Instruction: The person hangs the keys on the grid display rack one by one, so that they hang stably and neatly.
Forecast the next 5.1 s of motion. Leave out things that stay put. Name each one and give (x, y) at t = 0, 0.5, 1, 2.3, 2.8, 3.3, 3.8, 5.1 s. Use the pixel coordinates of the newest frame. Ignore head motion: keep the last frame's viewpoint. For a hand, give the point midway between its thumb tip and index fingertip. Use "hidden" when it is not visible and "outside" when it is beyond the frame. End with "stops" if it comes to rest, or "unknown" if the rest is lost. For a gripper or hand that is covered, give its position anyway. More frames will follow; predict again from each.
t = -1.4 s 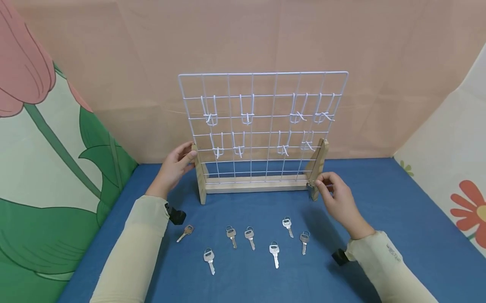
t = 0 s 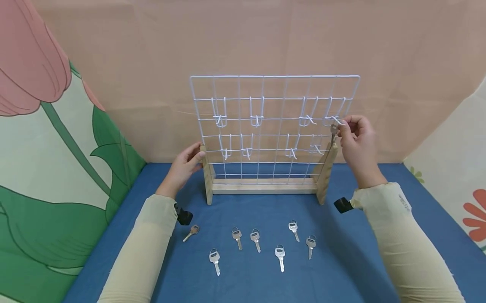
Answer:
silver key with ring: (311, 246) (311, 246) (311, 246) (310, 245) (313, 246) (313, 246) (302, 230) (314, 174)
right hand: (339, 122) (338, 121) (331, 161) (308, 238) (309, 237) (306, 237) (299, 222) (317, 166)

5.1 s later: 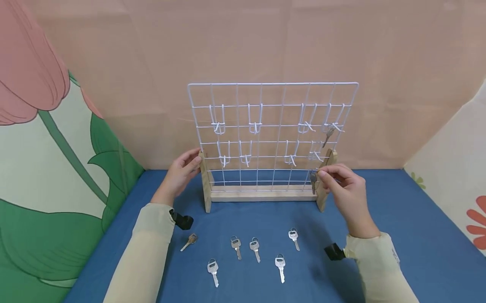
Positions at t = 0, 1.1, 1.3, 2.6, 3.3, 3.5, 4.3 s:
silver key with ring: (314, 180) (318, 165) (314, 163) stops
silver key with ring: (294, 238) (294, 238) (294, 238) (293, 237) (294, 238) (292, 236) (299, 196)
right hand: (316, 172) (321, 157) (319, 156) (290, 223) (291, 228) (291, 226) (300, 191)

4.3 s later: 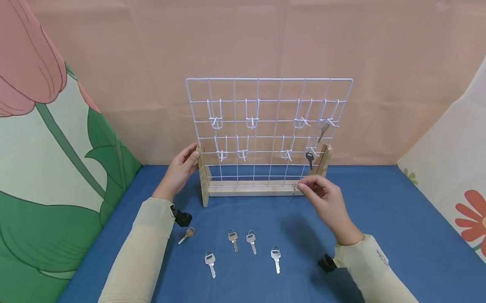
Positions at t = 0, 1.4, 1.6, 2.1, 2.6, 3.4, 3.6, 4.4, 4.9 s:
silver key with ring: (295, 190) (300, 134) stops
silver key with ring: (276, 258) (276, 258) (276, 258) (276, 258) (276, 258) (276, 257) (276, 259) (276, 252) (278, 204)
right hand: (296, 185) (297, 137) (281, 170) (262, 230) (269, 237) (275, 249) (276, 251) (270, 241) (278, 201)

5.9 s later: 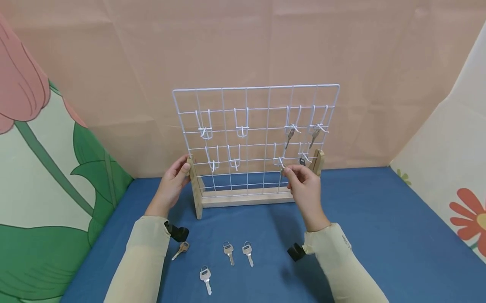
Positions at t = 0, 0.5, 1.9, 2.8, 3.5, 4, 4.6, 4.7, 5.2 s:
silver key with ring: (281, 177) (275, 170) (278, 166) stops
silver key with ring: (248, 253) (248, 253) (249, 254) (252, 229) (257, 208) (252, 181) (246, 149) (244, 146) (247, 149)
right hand: (281, 169) (277, 167) (246, 244) (249, 221) (254, 203) (250, 171) (243, 137) stops

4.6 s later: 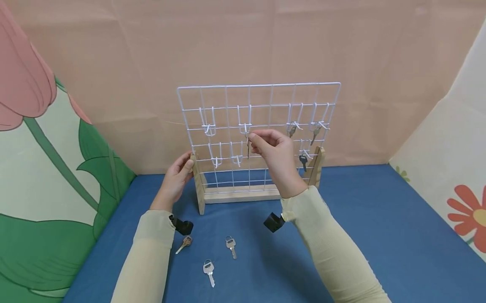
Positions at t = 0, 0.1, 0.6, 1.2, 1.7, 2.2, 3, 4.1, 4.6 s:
silver key with ring: (248, 146) (247, 143) (250, 146) (246, 142) (245, 136) stops
silver key with ring: (231, 246) (231, 246) (231, 246) (231, 246) (231, 246) (231, 246) (230, 245) (230, 244) (234, 216)
right hand: (246, 135) (245, 133) (247, 135) (245, 130) (248, 151) (234, 196) (224, 237) (226, 236) (231, 211)

